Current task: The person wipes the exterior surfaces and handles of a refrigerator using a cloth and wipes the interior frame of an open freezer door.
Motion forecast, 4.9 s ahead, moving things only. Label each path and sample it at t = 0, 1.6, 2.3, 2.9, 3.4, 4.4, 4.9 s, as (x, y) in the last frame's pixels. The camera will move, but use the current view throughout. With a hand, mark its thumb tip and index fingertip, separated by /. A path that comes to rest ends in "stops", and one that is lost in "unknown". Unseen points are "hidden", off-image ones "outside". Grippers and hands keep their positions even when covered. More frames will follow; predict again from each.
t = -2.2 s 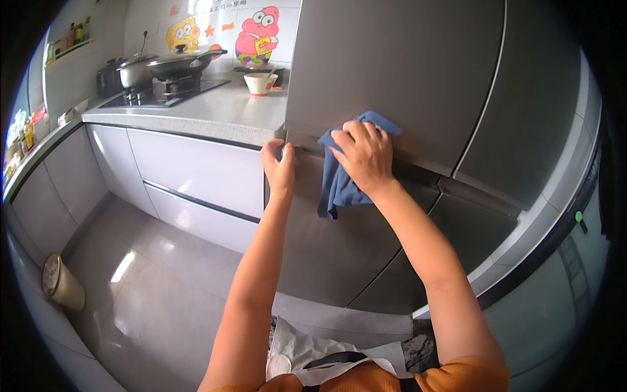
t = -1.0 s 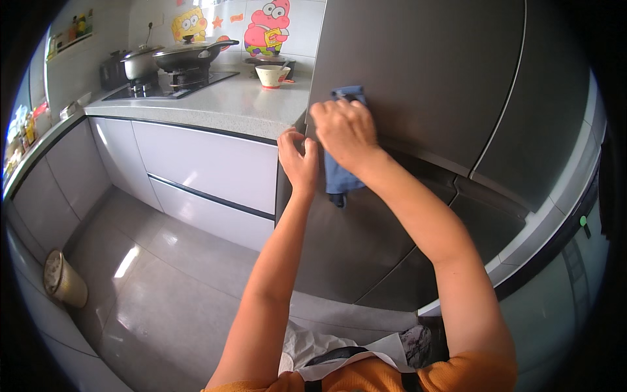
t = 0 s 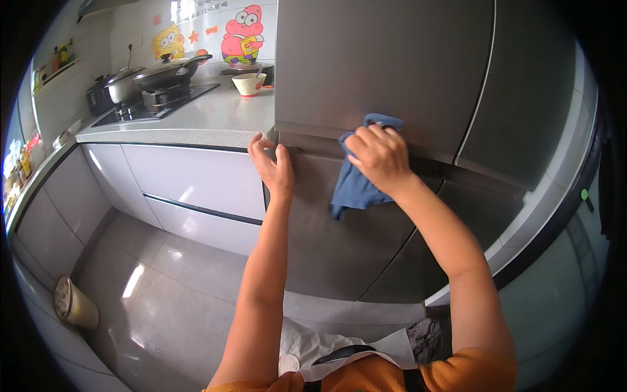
blue cloth: (362, 171) (438, 204) (472, 172) (518, 202) (505, 224) (429, 213) (476, 214)
left hand: (279, 147)/(271, 144) (271, 145)/(264, 142) (382, 174)/(385, 158) (379, 176)/(384, 161) (380, 177)/(387, 163) (368, 177)/(378, 169) (298, 154)/(298, 143)
right hand: (353, 148)/(357, 148) (439, 188)/(437, 180) (457, 157)/(468, 138) (529, 186)/(538, 177) (515, 206)/(519, 199) (427, 184)/(431, 171) (482, 186)/(488, 179)

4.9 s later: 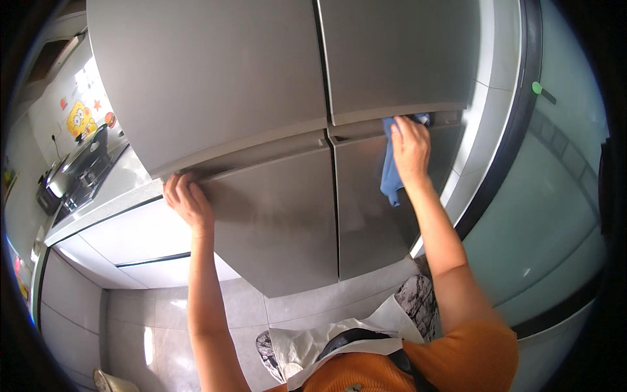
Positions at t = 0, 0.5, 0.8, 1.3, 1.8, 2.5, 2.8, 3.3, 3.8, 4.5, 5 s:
blue cloth: (396, 161) (265, 195) (340, 180) (352, 153) (249, 199) (403, 165) (369, 175) (363, 195) (357, 180) (358, 190) (361, 177)
right hand: (390, 129)/(394, 119) (244, 176)/(237, 165) (341, 148)/(338, 137) (339, 147)/(334, 132) (220, 187)/(213, 175) (402, 154)/(395, 143) (358, 169)/(351, 159) (348, 186)/(348, 177) (342, 172)/(343, 162) (343, 182)/(345, 172) (352, 159)/(360, 151)

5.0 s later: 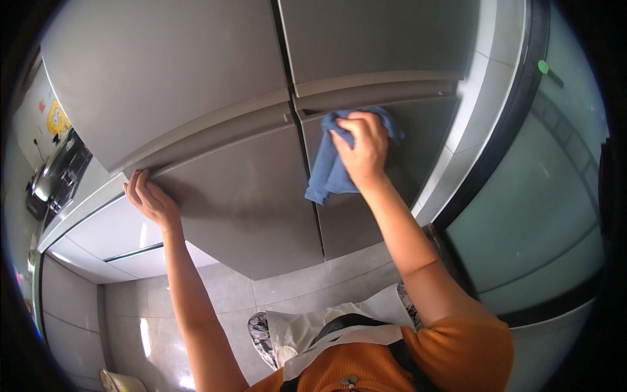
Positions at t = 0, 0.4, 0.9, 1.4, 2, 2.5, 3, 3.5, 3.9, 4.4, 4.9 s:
blue cloth: (341, 155) (366, 162) (343, 154) (352, 126) (395, 140) (458, 134) (443, 127) (424, 129) (338, 142) (430, 126) (421, 129)
left hand: (148, 182)/(145, 170) (221, 181)/(220, 165) (279, 158)/(282, 137) (277, 159)/(280, 139) (270, 161)/(275, 143) (278, 156)/(283, 140) (271, 158)/(274, 141) stops
right hand: (331, 134)/(339, 124) (369, 130)/(378, 124) (338, 135)/(339, 124) (329, 118)/(326, 100) (382, 111)/(386, 98) (469, 106)/(475, 95) (420, 114)/(439, 101) (422, 123)/(434, 104) (319, 150)/(319, 138) (434, 107)/(444, 101) (424, 108)/(432, 103)

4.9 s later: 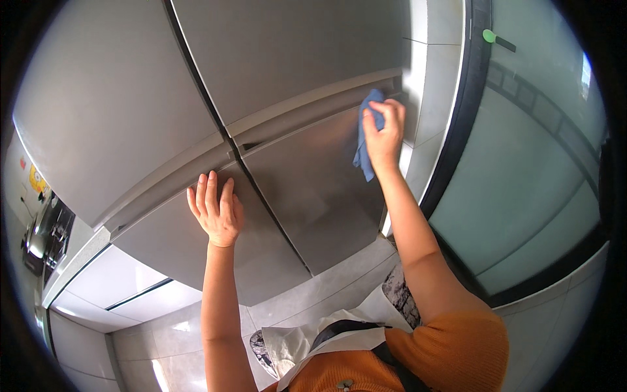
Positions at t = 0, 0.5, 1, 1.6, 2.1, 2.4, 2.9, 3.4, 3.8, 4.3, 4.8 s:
blue cloth: (368, 133) (349, 144) (317, 162) (382, 133) (337, 130) (342, 204) (284, 154) (320, 219) (346, 217) (340, 178) (344, 190)
left hand: (230, 194)/(227, 178) (230, 193)/(228, 178) (230, 193)/(227, 178) (228, 190)/(227, 176) (229, 193)/(227, 178) (228, 194)/(226, 179) (228, 189)/(227, 175) (267, 256)/(265, 247) (282, 248)/(282, 240) (286, 230)/(288, 226) (285, 223)/(287, 222)
right hand: (368, 112)/(375, 105) (345, 126)/(352, 118) (312, 152)/(313, 138) (404, 109)/(411, 102) (332, 138)/(333, 120) (321, 224)/(311, 224) (280, 144)/(267, 136) (303, 241)/(298, 241) (345, 221)/(336, 219) (342, 176)/(336, 173) (347, 188)/(345, 179)

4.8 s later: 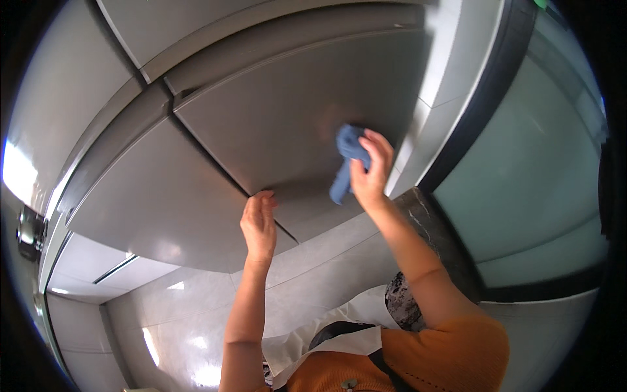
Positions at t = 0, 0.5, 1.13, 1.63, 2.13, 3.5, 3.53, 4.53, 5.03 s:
blue cloth: (350, 159) (319, 98) (396, 148) (398, 68) (403, 65) (379, 160) (374, 156) (365, 180) (373, 177)
left hand: (265, 198)/(269, 195) (260, 203)/(265, 198) (265, 202)/(268, 197) (265, 207)/(268, 202) (268, 204)/(271, 199) (276, 222)/(279, 222) stops
right hand: (354, 156)/(352, 144) (312, 101)/(302, 90) (401, 137)/(404, 124) (402, 45)/(407, 28) (410, 37)/(425, 21) (384, 158)/(400, 142) (378, 154)/(393, 138) (373, 163)/(384, 161) (373, 166)/(386, 162)

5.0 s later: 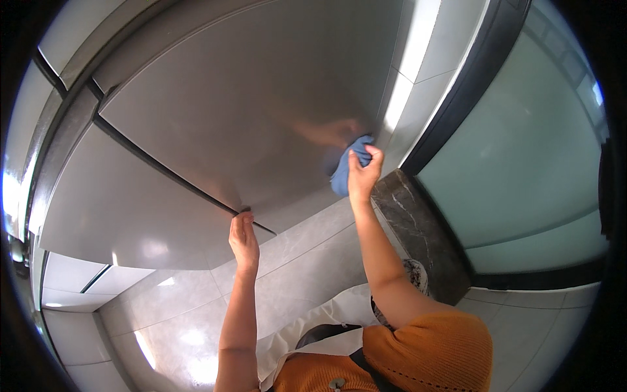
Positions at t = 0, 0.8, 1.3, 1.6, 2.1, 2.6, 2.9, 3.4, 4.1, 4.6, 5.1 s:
blue cloth: (350, 165) (361, 157) (291, 169) (284, 205) (324, 193) (274, 199) (314, 207) (327, 204) (351, 185) (349, 189) (295, 225)
left hand: (245, 217)/(249, 215) (251, 219)/(254, 217) (254, 234)/(256, 232) (255, 237)/(258, 235) (257, 245)/(260, 244) (257, 241)/(262, 241) (256, 243)/(260, 243) (265, 227)/(271, 227) (262, 223)/(267, 222) (265, 224)/(267, 221) (249, 251)/(253, 250)
right hand: (350, 152)/(364, 148) (375, 135)/(386, 132) (293, 173)/(288, 166) (269, 222)/(258, 221) (322, 210)/(313, 210) (267, 217)/(255, 215) (304, 230)/(299, 230) (332, 205)/(337, 193) (358, 182)/(365, 170) (362, 177)/(369, 174) (304, 205)/(293, 201)

